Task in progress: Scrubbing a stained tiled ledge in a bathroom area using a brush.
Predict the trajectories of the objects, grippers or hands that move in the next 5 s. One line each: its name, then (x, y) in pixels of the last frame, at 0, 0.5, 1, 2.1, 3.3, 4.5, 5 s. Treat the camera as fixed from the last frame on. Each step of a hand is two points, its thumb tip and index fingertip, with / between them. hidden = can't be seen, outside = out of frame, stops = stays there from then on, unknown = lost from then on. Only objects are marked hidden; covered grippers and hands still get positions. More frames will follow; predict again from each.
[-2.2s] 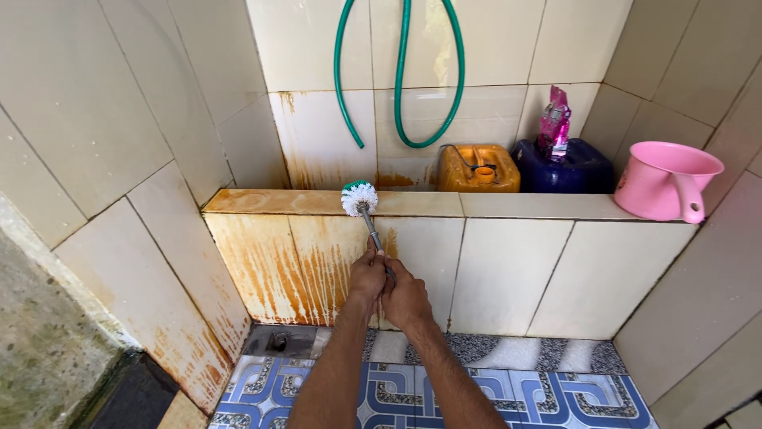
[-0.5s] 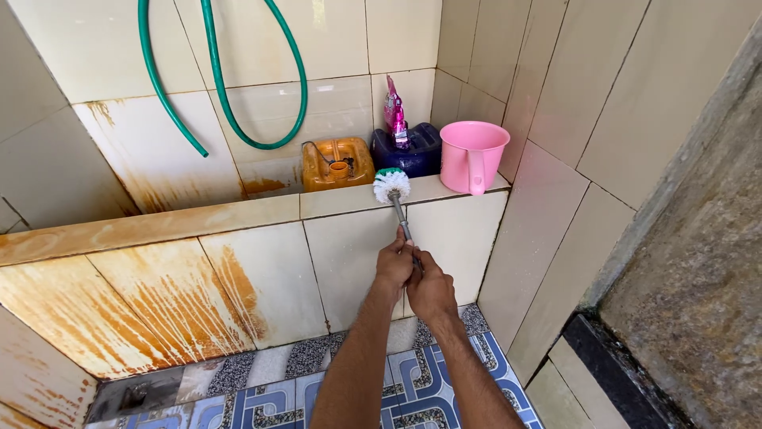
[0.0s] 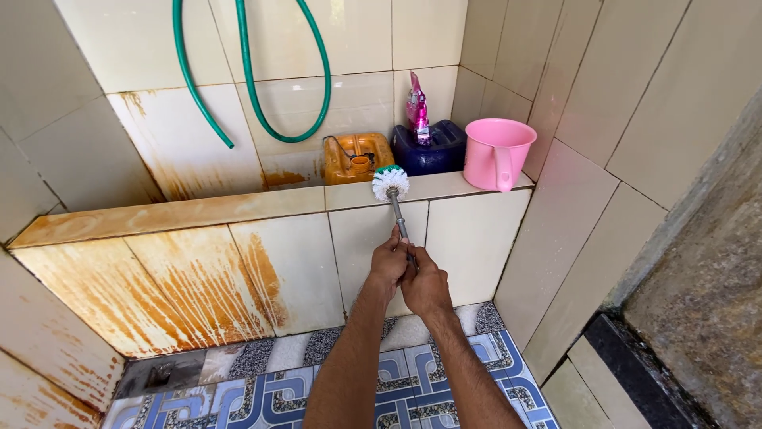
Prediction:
white and green scrub brush with gray handle: (395, 203) (344, 207) (305, 207) (181, 220) (201, 218) (230, 215) (230, 216)
left hand: (408, 239)/(402, 227) (365, 242)/(358, 231) (327, 235)/(324, 233) (207, 250)/(221, 257) (231, 246)/(237, 253) (262, 239)/(266, 246) (261, 243)/(266, 250)
right hand: (410, 266)/(405, 253) (363, 267)/(357, 257) (325, 265)/(321, 251) (196, 286)/(200, 262) (221, 275)/(219, 259) (251, 270)/(248, 263) (249, 273)/(245, 266)

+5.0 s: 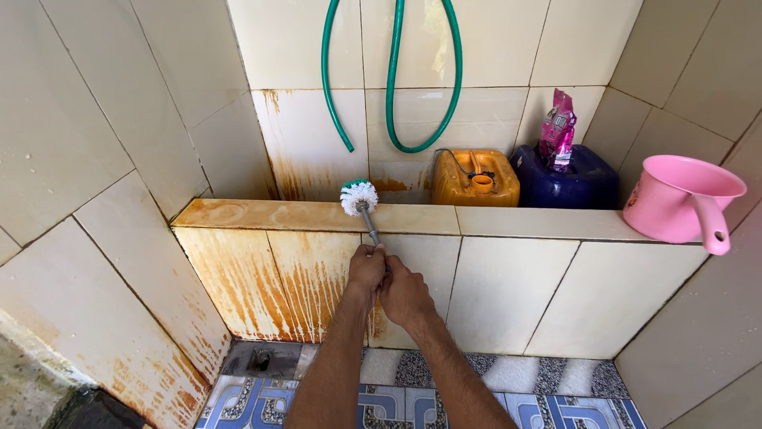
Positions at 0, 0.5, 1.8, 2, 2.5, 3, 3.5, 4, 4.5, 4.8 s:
white and green scrub brush with gray handle: (366, 216) (388, 224) (428, 224) (436, 223) (447, 212) (448, 215) (427, 222) (361, 224) (296, 225) (252, 222)
left hand: (386, 246)/(386, 253) (404, 254)/(405, 261) (441, 251)/(440, 258) (452, 253)/(450, 259) (461, 247)/(458, 253) (463, 249)/(462, 256) (449, 256)/(449, 264) (378, 257)/(386, 271) (314, 257)/(322, 271) (271, 254)/(279, 268)
right hand: (388, 280)/(380, 271) (413, 294)/(407, 276) (453, 291)/(446, 273) (464, 295)/(457, 272) (472, 290)/(464, 267) (470, 294)/(463, 271) (450, 301)/(445, 274) (385, 291)/(377, 265) (314, 292)/(312, 268) (268, 294)/(267, 268)

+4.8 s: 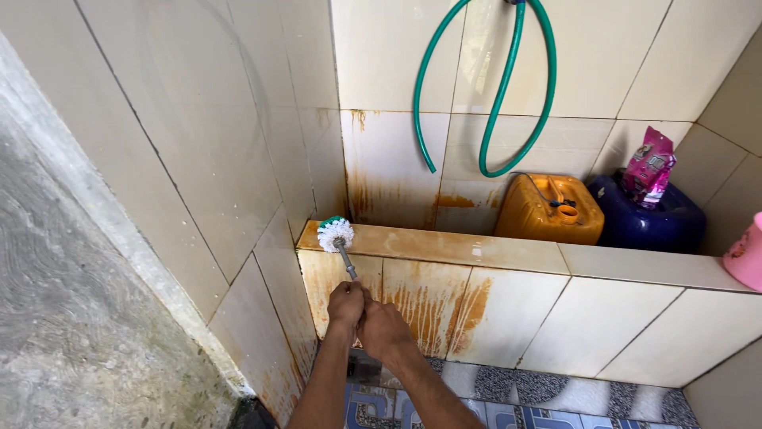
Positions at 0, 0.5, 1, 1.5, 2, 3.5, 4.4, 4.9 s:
white and green scrub brush with gray handle: (343, 250) (329, 241) (331, 239) (399, 246) (456, 262) (449, 251) (375, 248) (415, 261)
left hand: (358, 279)/(364, 292) (343, 269)/(353, 280) (355, 263)/(359, 273) (415, 272)/(418, 284) (467, 290)/(473, 304) (458, 280)/(463, 295) (396, 275)/(399, 287) (434, 290)/(435, 300)
right hand: (365, 322)/(359, 295) (347, 306)/(346, 295) (351, 301)/(354, 293) (426, 313)/(425, 298) (487, 333)/(477, 312) (475, 325)/(464, 297) (400, 320)/(398, 307) (447, 333)/(439, 321)

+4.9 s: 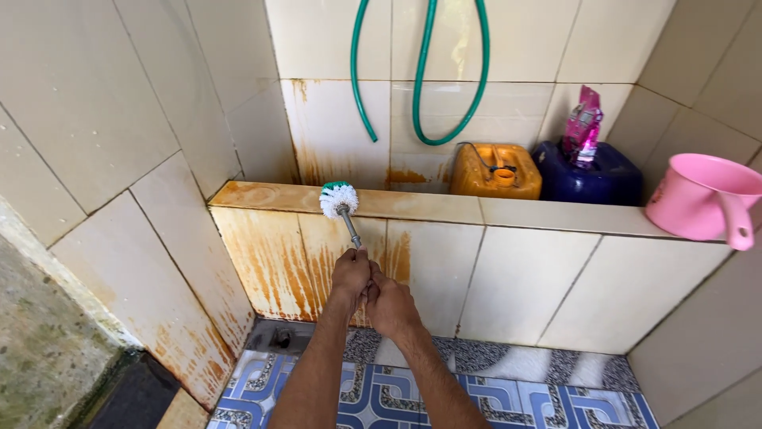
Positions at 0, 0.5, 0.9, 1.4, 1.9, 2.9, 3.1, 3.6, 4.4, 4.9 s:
white and green scrub brush with gray handle: (345, 217) (431, 226) (441, 214) (435, 206) (430, 215) (353, 213) (362, 214) (434, 226) (435, 226) (406, 222)
left hand: (365, 248)/(371, 261) (444, 258)/(450, 272) (453, 245)/(458, 261) (449, 234)/(449, 246) (445, 245)/(447, 255) (372, 241)/(378, 255) (385, 242)/(390, 257) (445, 255)/(454, 269) (443, 252)/(449, 269) (418, 258)/(412, 250)
right hand: (370, 285)/(367, 277) (451, 301)/(446, 281) (453, 291)/(447, 282) (447, 274)/(439, 274) (443, 291)/(441, 282) (366, 287)/(367, 278) (383, 286)/(380, 281) (460, 301)/(453, 294) (459, 297)/(449, 288) (424, 288)/(420, 272)

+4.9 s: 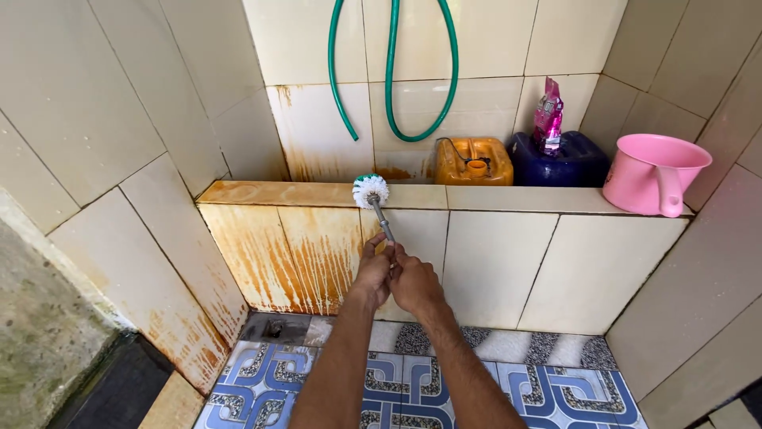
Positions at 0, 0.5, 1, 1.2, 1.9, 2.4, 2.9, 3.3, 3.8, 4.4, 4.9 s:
white and green scrub brush with gray handle: (377, 207) (337, 199) (269, 195) (244, 194) (251, 194) (341, 192) (418, 196) (475, 203) (535, 208) (484, 208) (467, 205)
left hand: (391, 242)/(388, 236) (352, 232)/(347, 223) (289, 231)/(290, 225) (269, 227)/(268, 224) (275, 225)/(276, 224) (357, 222)/(358, 222) (426, 228)/(427, 227) (482, 236)/(481, 235) (541, 246)/(536, 242) (498, 247)/(496, 244) (469, 242)/(471, 238)
right hand: (395, 268)/(393, 255) (348, 256)/(352, 244) (273, 257)/(283, 243) (246, 255)/(254, 242) (248, 245)/(256, 240) (342, 254)/(352, 237) (425, 266)/(432, 248) (484, 278)/(490, 264) (541, 291)/(545, 274) (492, 290)/(491, 278) (464, 292)/(470, 269)

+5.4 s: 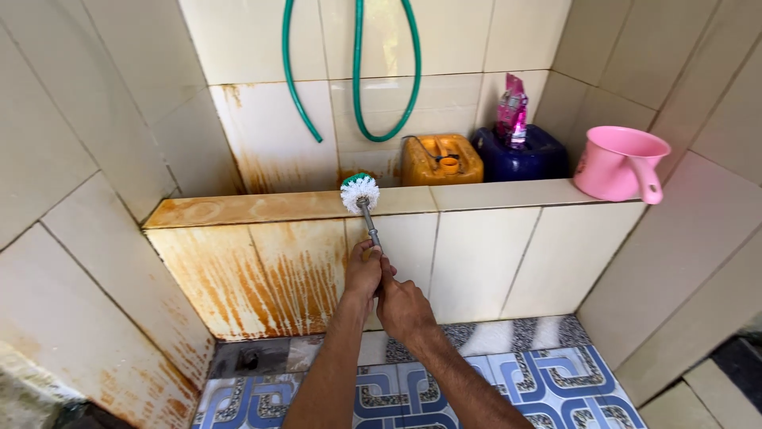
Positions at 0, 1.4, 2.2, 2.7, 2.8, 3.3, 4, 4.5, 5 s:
white and green scrub brush with gray handle: (366, 211) (192, 244) (265, 267) (382, 257) (404, 254) (372, 268) (217, 291) (196, 270) (191, 289)
left hand: (377, 248)/(378, 243) (218, 280)/(224, 286) (291, 308)/(284, 302) (417, 297)/(403, 289) (441, 300)/(425, 288) (406, 307)/(391, 303) (240, 332)/(232, 333) (224, 306)/(217, 305) (222, 336)/(217, 339)
right hand: (386, 294)/(385, 263) (214, 311)/(212, 275) (288, 305)/(292, 302) (424, 303)/(415, 294) (444, 294)/(436, 293) (411, 308)/(402, 305) (234, 339)/(244, 328) (204, 320)/(216, 309) (172, 338)/(193, 318)

